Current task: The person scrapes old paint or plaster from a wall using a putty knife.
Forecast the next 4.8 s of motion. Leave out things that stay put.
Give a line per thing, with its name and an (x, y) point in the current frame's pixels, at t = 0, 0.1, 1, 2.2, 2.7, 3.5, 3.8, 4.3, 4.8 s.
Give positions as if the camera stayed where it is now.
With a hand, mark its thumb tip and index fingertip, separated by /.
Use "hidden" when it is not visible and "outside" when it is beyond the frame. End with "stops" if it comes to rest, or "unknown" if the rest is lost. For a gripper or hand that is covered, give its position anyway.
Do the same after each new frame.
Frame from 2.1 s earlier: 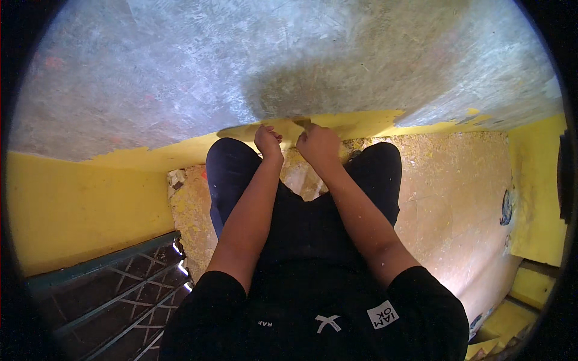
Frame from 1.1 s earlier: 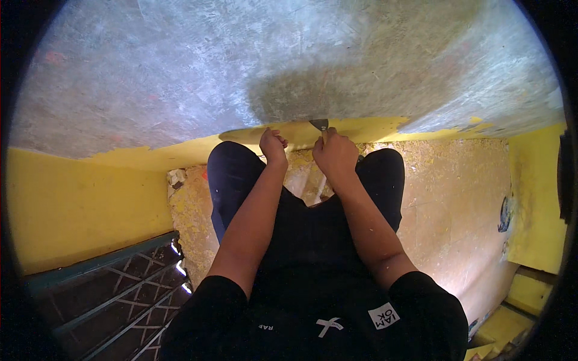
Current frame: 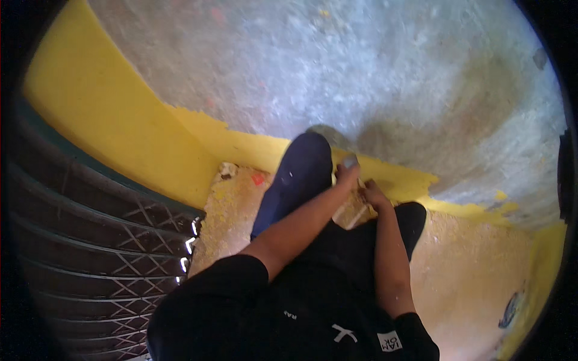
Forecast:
metal putty knife with wooden handle: (353, 171) (364, 172) (361, 180) (365, 181) (359, 178) (359, 180) (358, 181) (362, 168) (362, 167)
left hand: (357, 165)/(346, 165) (370, 173)/(355, 173) (367, 183)/(357, 169) (367, 186)/(362, 180) (359, 186)/(349, 179) (363, 198)/(352, 193) (348, 180)/(339, 177) (359, 166)/(360, 168) (363, 166)/(361, 168)
right hand: (358, 188)/(361, 184) (366, 195)/(368, 190) (355, 187)/(352, 194) (360, 187)/(356, 197) (356, 177)/(352, 189) (357, 211)/(360, 217) (360, 183)/(363, 181) (361, 173)/(363, 167) (361, 168)/(363, 168)

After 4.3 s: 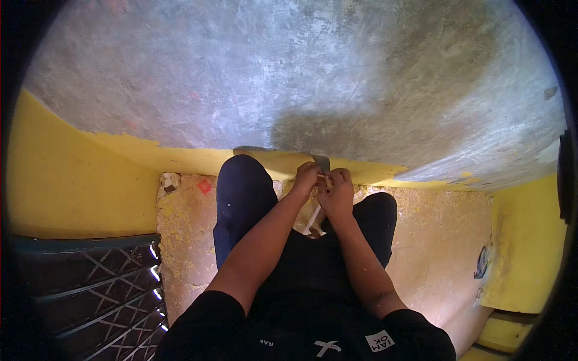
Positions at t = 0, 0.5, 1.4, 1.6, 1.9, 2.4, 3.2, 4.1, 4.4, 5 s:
metal putty knife with wooden handle: (324, 172) (323, 169) (335, 169) (336, 166) (319, 170) (343, 168) (325, 175) (312, 167) (313, 166) (310, 189)
left hand: (319, 167)/(321, 169) (323, 165)/(321, 167) (337, 167)/(339, 172) (337, 165)/(340, 170) (317, 167)/(321, 171) (342, 171)/(347, 175) (326, 173)/(329, 180) (313, 168)/(317, 171) (315, 167)/(316, 170) (311, 182)/(316, 187)
right hand: (327, 183)/(328, 175) (325, 174)/(328, 176) (336, 177)/(340, 171) (337, 174)/(341, 166) (323, 174)/(326, 172) (344, 177)/(347, 176) (327, 181)/(332, 178) (315, 177)/(320, 177) (311, 177)/(315, 177) (311, 194)/(313, 189)

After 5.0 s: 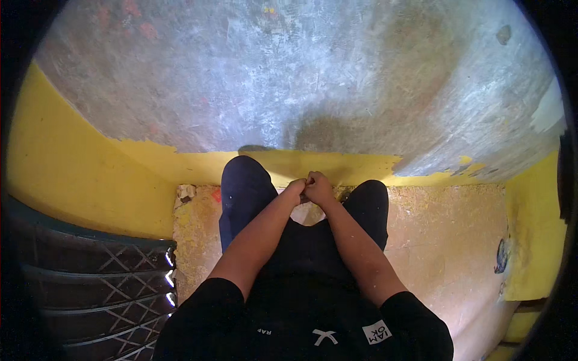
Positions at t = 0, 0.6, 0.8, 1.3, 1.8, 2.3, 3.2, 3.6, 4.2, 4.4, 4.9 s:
metal putty knife with wooden handle: (307, 181) (311, 174) (308, 172) (301, 167) (297, 170) (297, 161) (294, 160) (289, 158) (288, 169) (285, 165) (279, 153)
left hand: (309, 176)/(313, 180) (315, 179)/(314, 177) (311, 177)/(310, 175) (308, 171)/(309, 175) (305, 172)/(293, 171) (306, 165)/(294, 158) (298, 154)/(304, 158) (291, 160)/(296, 161) (288, 160)/(296, 165) (288, 163)/(293, 168) (283, 150)/(289, 155)
right hand: (307, 184)/(309, 179) (315, 181)/(322, 180) (310, 180)/(318, 180) (300, 189)/(301, 190) (300, 187)/(299, 192) (297, 181)/(296, 182) (293, 172)/(295, 159) (288, 168)/(291, 158) (288, 171)/(292, 164) (284, 172)/(290, 166) (277, 163)/(285, 156)

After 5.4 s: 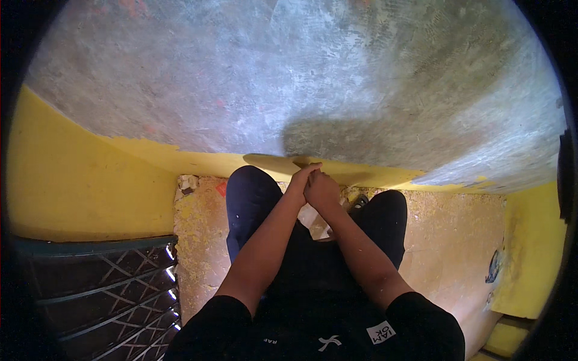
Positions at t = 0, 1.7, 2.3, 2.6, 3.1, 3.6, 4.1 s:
metal putty knife with wooden handle: (305, 166) (293, 181) (305, 179) (321, 185) (315, 172) (320, 169) (306, 175)
left hand: (318, 163)/(321, 168) (293, 174)/(293, 175) (304, 170)/(309, 174) (323, 180)/(322, 183) (315, 170)/(313, 174) (321, 167)/(319, 172) (317, 172)/(303, 168)
right hand: (307, 179)/(316, 172) (328, 199)/(332, 195) (338, 184)/(340, 181) (325, 185)/(317, 194) (313, 180)/(309, 179) (316, 173)/(312, 170) (305, 187)/(304, 188)

